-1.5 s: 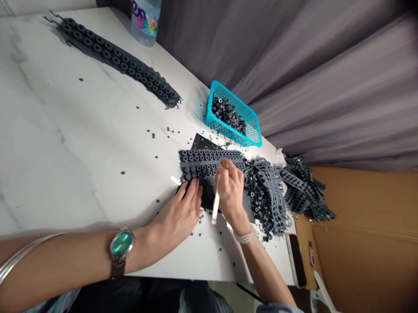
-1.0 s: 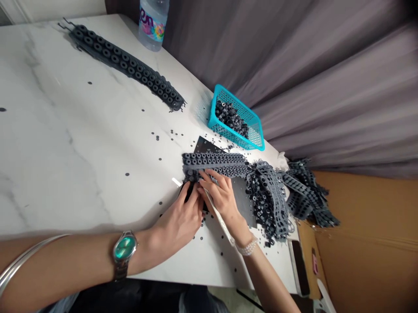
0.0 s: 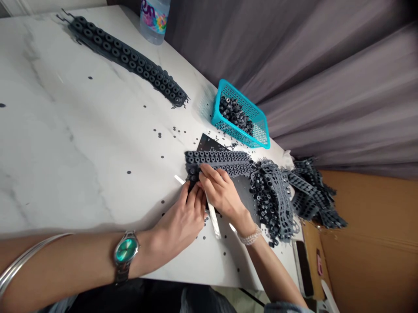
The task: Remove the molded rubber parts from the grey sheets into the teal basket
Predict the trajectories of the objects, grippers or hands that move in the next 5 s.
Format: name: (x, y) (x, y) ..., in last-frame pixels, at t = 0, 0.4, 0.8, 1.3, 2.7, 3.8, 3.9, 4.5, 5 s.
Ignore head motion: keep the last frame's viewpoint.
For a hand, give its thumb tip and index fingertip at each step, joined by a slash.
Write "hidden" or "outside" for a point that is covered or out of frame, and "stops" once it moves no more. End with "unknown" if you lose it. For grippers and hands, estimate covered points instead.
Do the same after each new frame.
white pen-like tool: (214, 217) (223, 221) (222, 220) (212, 200) (216, 226) (221, 223) (220, 223) (206, 209) (230, 220)
right hand: (203, 184)/(197, 178) (204, 189)/(199, 184) (203, 189)/(198, 184) (211, 173)/(205, 167) (206, 194)/(197, 188) (199, 188)/(194, 184) (199, 187)/(194, 183) (198, 174)/(190, 168) (208, 192)/(202, 185)

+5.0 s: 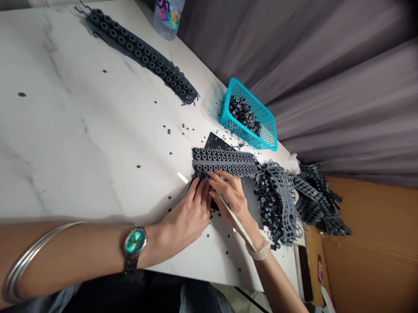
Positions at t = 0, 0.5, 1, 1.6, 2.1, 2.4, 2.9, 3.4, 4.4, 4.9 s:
white pen-like tool: (235, 220) (229, 223) (221, 227) (263, 207) (229, 207) (229, 209) (220, 221) (215, 220) (216, 220) (209, 219)
grey sheet of molded rubber rings: (224, 162) (224, 162) (224, 162) (225, 165) (231, 164) (230, 166) stops
left hand: (205, 212)/(208, 194) (202, 212)/(206, 196) (201, 214)/(207, 196) (205, 207)/(215, 192) (196, 178)/(194, 176) (193, 197)/(197, 178) (196, 198)/(197, 179) (196, 193)/(198, 180) (196, 171)/(197, 170) (197, 173)/(196, 180)
right hand: (214, 190)/(208, 183) (207, 193)/(201, 187) (208, 190)/(199, 185) (245, 179)/(242, 173) (216, 185)/(213, 177) (213, 187)/(209, 178) (203, 192)/(198, 185) (201, 190)/(196, 182) (200, 191)/(197, 181) (200, 189)/(194, 185)

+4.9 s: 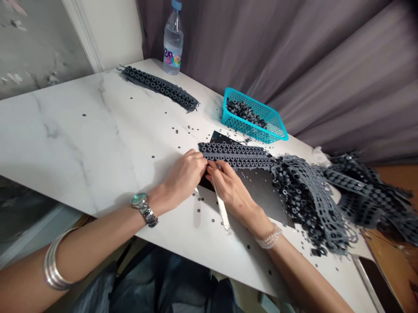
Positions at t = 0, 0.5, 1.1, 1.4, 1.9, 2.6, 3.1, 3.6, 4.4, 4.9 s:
white pen-like tool: (221, 208) (276, 187) (237, 205) (233, 207) (221, 208) (238, 205) (230, 211) (268, 189) (259, 169) (239, 165)
left hand: (204, 164)/(205, 173) (205, 166)/(207, 166) (203, 164)/(207, 165) (203, 164)/(207, 166) (202, 163)/(206, 169) (203, 164)/(208, 166) (203, 164)/(209, 166) (204, 167)/(208, 163) stops
right hand: (209, 176)/(203, 176) (254, 163)/(251, 161) (211, 179)/(206, 173) (210, 179)/(204, 172) (215, 174)/(206, 170) (213, 180)/(207, 172) (213, 179)/(204, 174) (252, 164)/(251, 158) (236, 159)/(231, 166) (220, 159)/(217, 169)

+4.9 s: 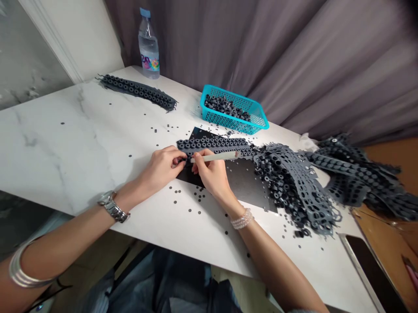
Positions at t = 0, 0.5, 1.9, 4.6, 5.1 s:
white pen-like tool: (216, 156) (211, 153) (215, 155) (301, 165) (352, 201)
grey sheet of molded rubber rings: (215, 147) (215, 148) (214, 148) (183, 152) (183, 152)
left hand: (182, 160)/(187, 157) (182, 153)/(183, 155) (178, 160)/(182, 151) unknown
right hand: (196, 153)/(195, 163) (195, 152)/(194, 164) (195, 153)/(195, 162) (279, 151)/(273, 155) (301, 179)/(292, 182)

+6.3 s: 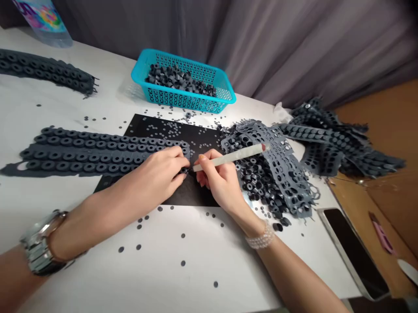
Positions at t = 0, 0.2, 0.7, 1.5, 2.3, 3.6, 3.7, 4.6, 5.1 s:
white pen-like tool: (230, 157) (229, 157) (225, 154) (224, 153) (247, 154) (221, 158) (219, 158) stops
small dark rubber ring: hidden hidden hidden (177, 167) (179, 146) hidden hidden hidden hidden
left hand: (185, 170)/(188, 172) (185, 169)/(187, 173) (183, 165)/(184, 176) (176, 162)/(178, 164) (172, 146)/(173, 143) (174, 169)/(180, 167) (174, 168)/(180, 169) (173, 167)/(177, 169) (169, 143)/(172, 143)
right hand: (200, 154)/(199, 170) (198, 154)/(199, 172) (196, 157)/(200, 173) (197, 157)/(198, 171) (213, 147)/(211, 162) (188, 158)/(191, 169) stops

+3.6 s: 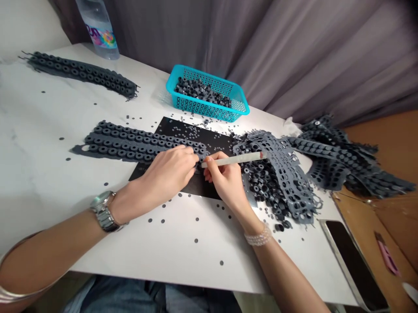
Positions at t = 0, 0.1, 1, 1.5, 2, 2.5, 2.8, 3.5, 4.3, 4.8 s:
white pen-like tool: (234, 160) (233, 159) (234, 159) (231, 158) (252, 156) (249, 160) (235, 162) (231, 161) (237, 155) (244, 157)
grey sheet of molded rubber rings: (145, 145) (145, 145) (144, 146) (149, 149) (149, 149) (149, 149) (149, 149) (151, 148) (160, 148) (160, 148)
small dark rubber ring: hidden hidden hidden hidden (177, 151) (176, 147) hidden hidden (172, 152) (184, 87)
small dark rubber ring: hidden hidden hidden (191, 140) (195, 136) (185, 141) hidden hidden hidden (188, 86)
small dark rubber ring: hidden hidden hidden hidden hidden hidden hidden hidden (192, 139) (193, 80)
left hand: (193, 165)/(197, 164) (193, 164)/(196, 166) (192, 164)/(194, 166) (194, 143)/(195, 143) (190, 138)/(191, 136) (184, 131)/(187, 129) (193, 149)/(197, 150) (193, 165)/(193, 168) (190, 139)/(189, 140) (196, 78)/(198, 75)
right hand: (207, 157)/(207, 167) (206, 156)/(206, 167) (207, 157)/(207, 167) (206, 156)/(206, 168) (225, 147)/(222, 159) (221, 149)/(219, 159) (210, 155)/(208, 167) (205, 157)/(204, 169) (215, 149)/(212, 161) (223, 148)/(219, 163)

